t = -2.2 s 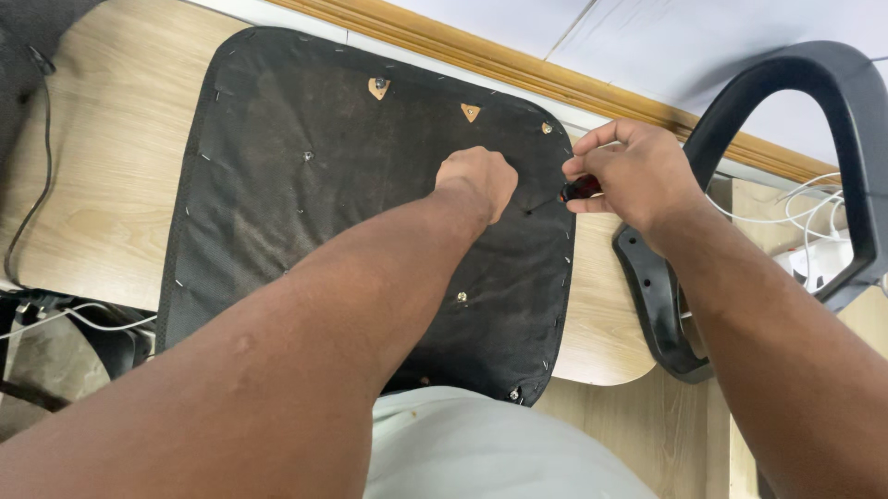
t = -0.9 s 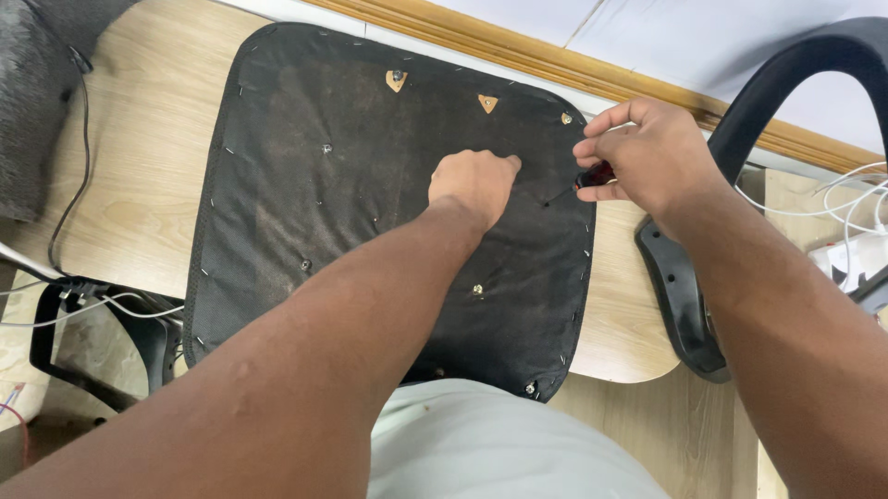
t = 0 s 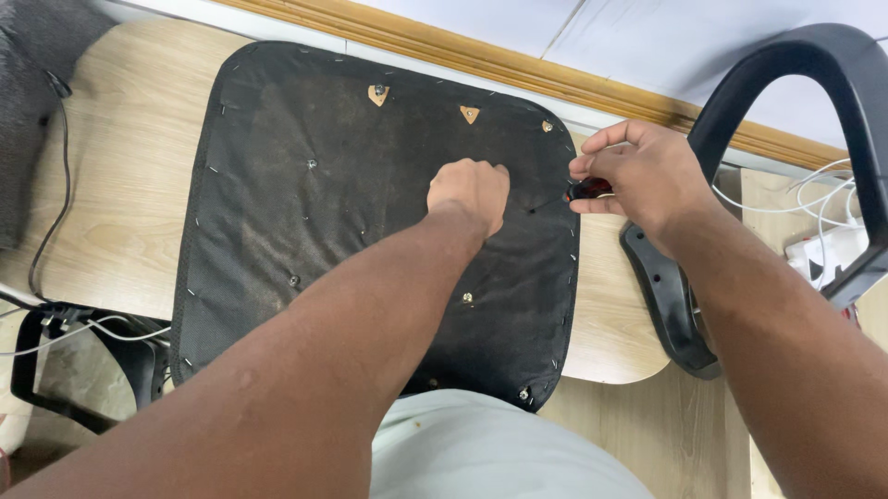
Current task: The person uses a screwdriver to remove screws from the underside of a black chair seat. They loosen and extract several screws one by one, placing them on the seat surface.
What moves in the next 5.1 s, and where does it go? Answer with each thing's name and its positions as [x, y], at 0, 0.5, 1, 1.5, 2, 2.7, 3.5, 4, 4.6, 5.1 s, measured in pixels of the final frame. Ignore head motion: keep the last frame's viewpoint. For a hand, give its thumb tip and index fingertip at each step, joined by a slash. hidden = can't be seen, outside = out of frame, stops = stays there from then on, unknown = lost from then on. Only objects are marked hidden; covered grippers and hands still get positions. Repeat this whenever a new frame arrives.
left hand: [484, 200]/[487, 189] [473, 192]/[477, 184] [467, 195]/[471, 193] [472, 190]/[478, 187] [463, 204]/[474, 197] [480, 182]/[484, 174] [473, 190]/[474, 193] [482, 198]/[485, 200] [489, 204]/[491, 194] [484, 194]/[487, 185]
right hand: [586, 158]/[585, 154] [576, 159]/[575, 158] [572, 154]/[573, 147] [578, 143]/[578, 134] [575, 141]/[575, 131] [598, 145]/[601, 136] [594, 137]/[590, 137] [598, 136]/[592, 136] [599, 139]/[595, 140] [609, 140]/[602, 143]

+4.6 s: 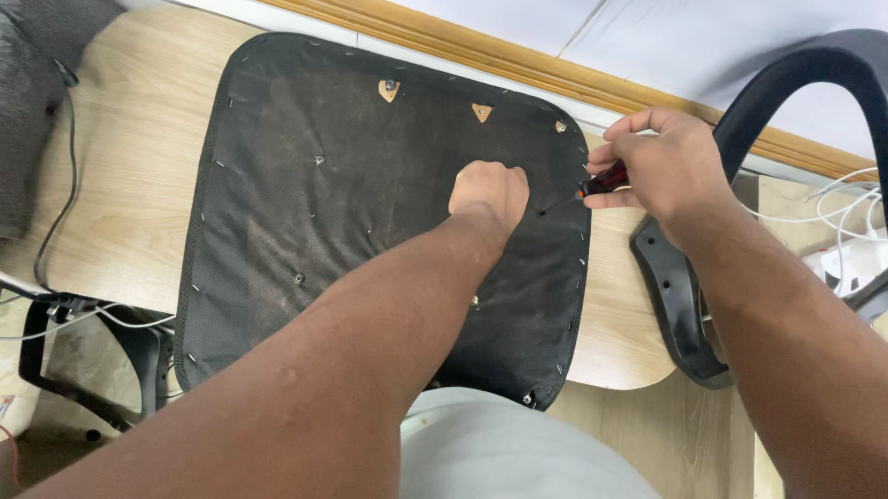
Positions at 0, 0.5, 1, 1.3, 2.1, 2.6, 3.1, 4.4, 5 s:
red and black screwdriver: [588, 187] [595, 189] [585, 188] [580, 188] [574, 187] [563, 194] [567, 194] [570, 201] [570, 205]
black screw: [542, 212] [542, 209] [534, 210] [534, 213] [530, 212] [526, 220] [526, 220] [531, 222] [533, 221]
left hand: [498, 202]/[500, 191] [492, 192]/[496, 182] [481, 182]/[480, 179] [480, 192]/[485, 187] [478, 192]/[480, 188] [476, 180]/[477, 180] [475, 194]/[477, 186] [473, 269]/[481, 210] [421, 271]/[432, 231]
right hand: [615, 139]/[610, 139] [626, 140]/[618, 142] [611, 141]/[605, 140] [607, 140]/[602, 137] [597, 141]/[589, 142] [575, 157]/[570, 150] [586, 146]/[580, 144] [582, 164]/[574, 157] [580, 175]/[574, 172]

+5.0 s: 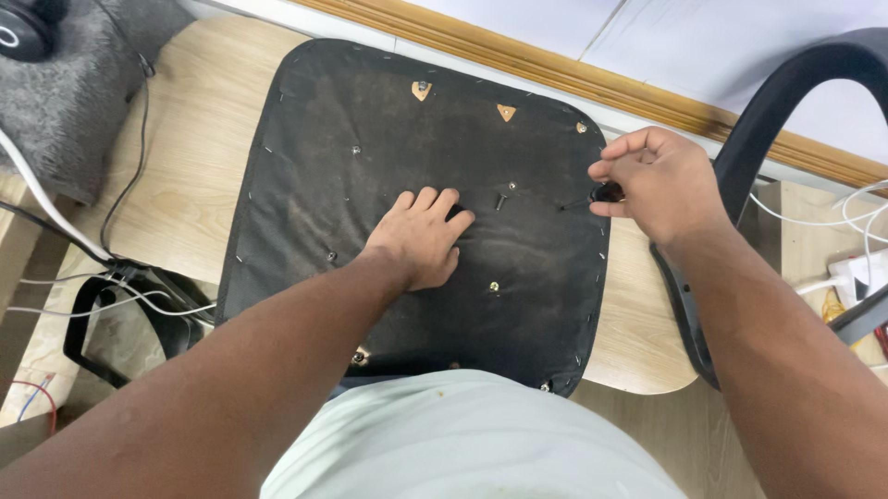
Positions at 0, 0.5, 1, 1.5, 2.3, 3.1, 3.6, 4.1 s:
red and black screwdriver: [599, 194] [603, 195] [592, 223] [503, 223] [509, 215] [531, 216] [526, 201] [525, 206]
black screw: [562, 208] [565, 207] [566, 204] [523, 154] [485, 142] [512, 136] hidden hidden
left hand: [451, 251]/[464, 216] [437, 233]/[450, 207] [464, 251]/[481, 221] [475, 262]/[481, 246] [464, 161]/[468, 153] [523, 153]/[504, 170] [549, 144]/[535, 155] [554, 158]/[544, 175]
right hand: [612, 165]/[605, 162] [615, 165]/[612, 161] [600, 201]/[594, 186] [493, 250]/[516, 239] [520, 252]/[508, 239] [526, 246]/[518, 238] [518, 217]/[520, 203] [536, 176]/[529, 134]

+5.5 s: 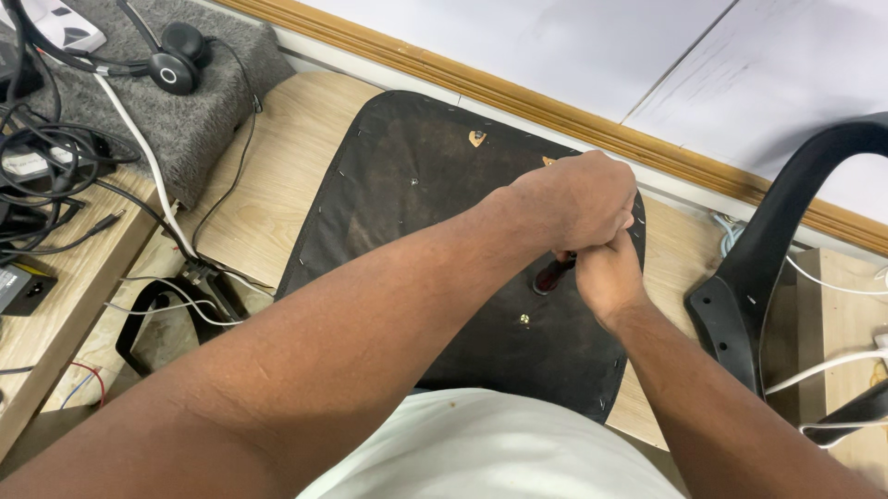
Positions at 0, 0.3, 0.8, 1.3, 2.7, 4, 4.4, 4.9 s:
red and black screwdriver: [563, 262] [563, 262] [557, 273] [562, 268] [582, 227] [569, 228] stops
black screw: hidden hidden hidden [628, 202] [620, 188] [611, 191] [618, 193] [609, 188]
left hand: [628, 226]/[586, 223] [624, 210]/[613, 214] [626, 210]/[620, 212] [633, 218]/[617, 220] [593, 228]/[591, 247] [574, 238]/[576, 255] [570, 239]/[570, 254] [567, 238]/[566, 253]
right hand: [580, 238]/[561, 247] [572, 235]/[556, 248] [583, 229]/[574, 226] [572, 244]/[556, 240] [614, 202]/[605, 183] [603, 203]/[590, 198] [598, 202]/[601, 198] [589, 196]/[585, 186]

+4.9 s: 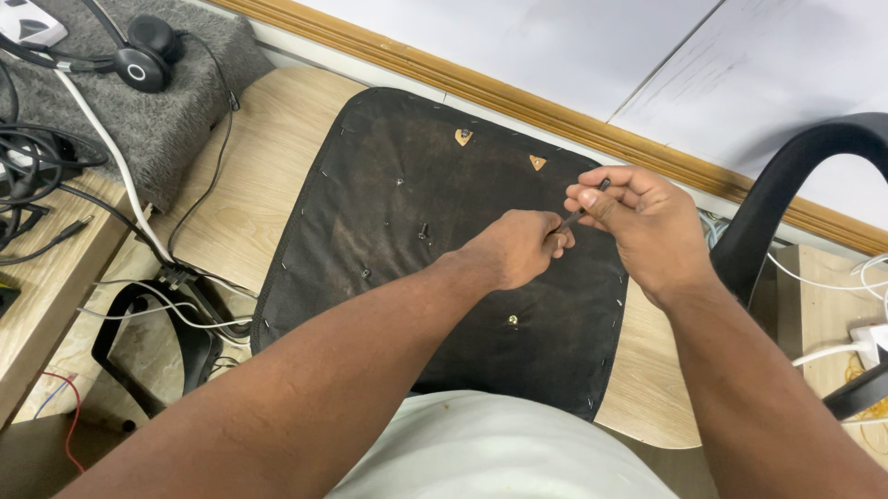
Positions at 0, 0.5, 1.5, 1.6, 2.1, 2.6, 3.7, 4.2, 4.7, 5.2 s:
red and black screwdriver: [561, 226] [550, 221] [536, 241] [536, 242] [537, 243] [585, 221] [582, 233] [585, 234] [585, 237] [572, 242]
black screw: [604, 184] [589, 176] [599, 181] [598, 182] [602, 182] [684, 198] [635, 234] [641, 235] [646, 236] [625, 243]
left hand: [561, 234]/[560, 248] [550, 231]/[550, 245] [520, 271]/[521, 250] [508, 277]/[512, 252] [514, 277]/[507, 265] [570, 237]/[546, 229] [574, 233]/[561, 227] [576, 236]/[563, 228] [573, 241]/[560, 232] [562, 243]/[549, 234]
right hand: [584, 192]/[580, 182] [581, 188]/[569, 165] [580, 193]/[583, 180] [580, 192]/[584, 179] [588, 191]/[580, 190] [671, 202]/[655, 196] [649, 227]/[631, 221] [656, 229]/[633, 220] [664, 232]/[650, 223] [636, 242]/[625, 233]

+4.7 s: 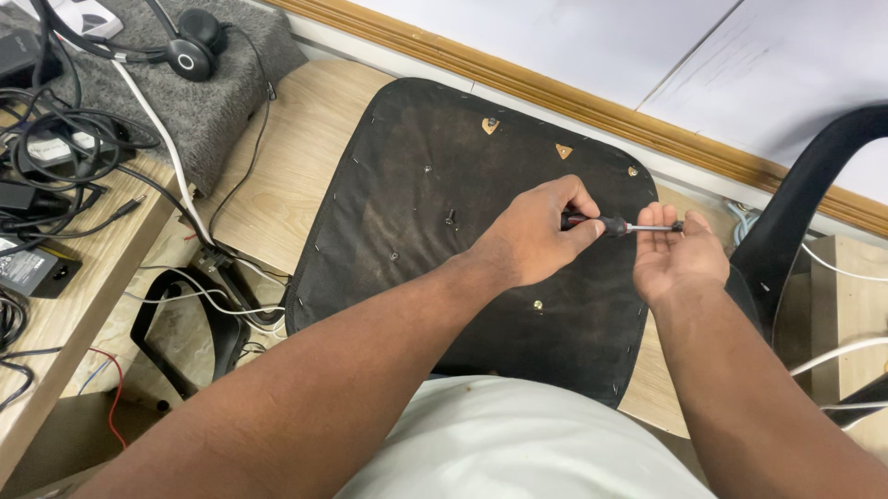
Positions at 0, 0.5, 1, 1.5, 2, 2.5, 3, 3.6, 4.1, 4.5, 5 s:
red and black screwdriver: [612, 226] [598, 230] [576, 236] [549, 233] [540, 223] [537, 221] [527, 226] [523, 216] [518, 218] [510, 224] [494, 243]
black screw: [679, 226] [656, 232] [622, 236] [589, 222] [583, 211] [585, 222] [579, 215] [576, 219] [570, 225] hidden hidden
left hand: [598, 229]/[585, 220] [587, 231]/[574, 222] [564, 237]/[554, 227] [541, 240]/[535, 226] [531, 232]/[524, 220] [529, 230]/[523, 218] [519, 236]/[513, 226] [515, 226]/[509, 214] [509, 224]/[502, 216] [501, 230]/[494, 221] [474, 269]/[472, 243]
right hand: [698, 222]/[684, 212] [667, 232]/[656, 222] [633, 235]/[620, 230] [599, 226]/[589, 214] [595, 209]/[582, 203] [595, 224]/[583, 220] [597, 210]/[589, 215] [581, 213]/[578, 214] [570, 229]/[567, 218] [570, 230]/[584, 216] [569, 227]/[580, 231]

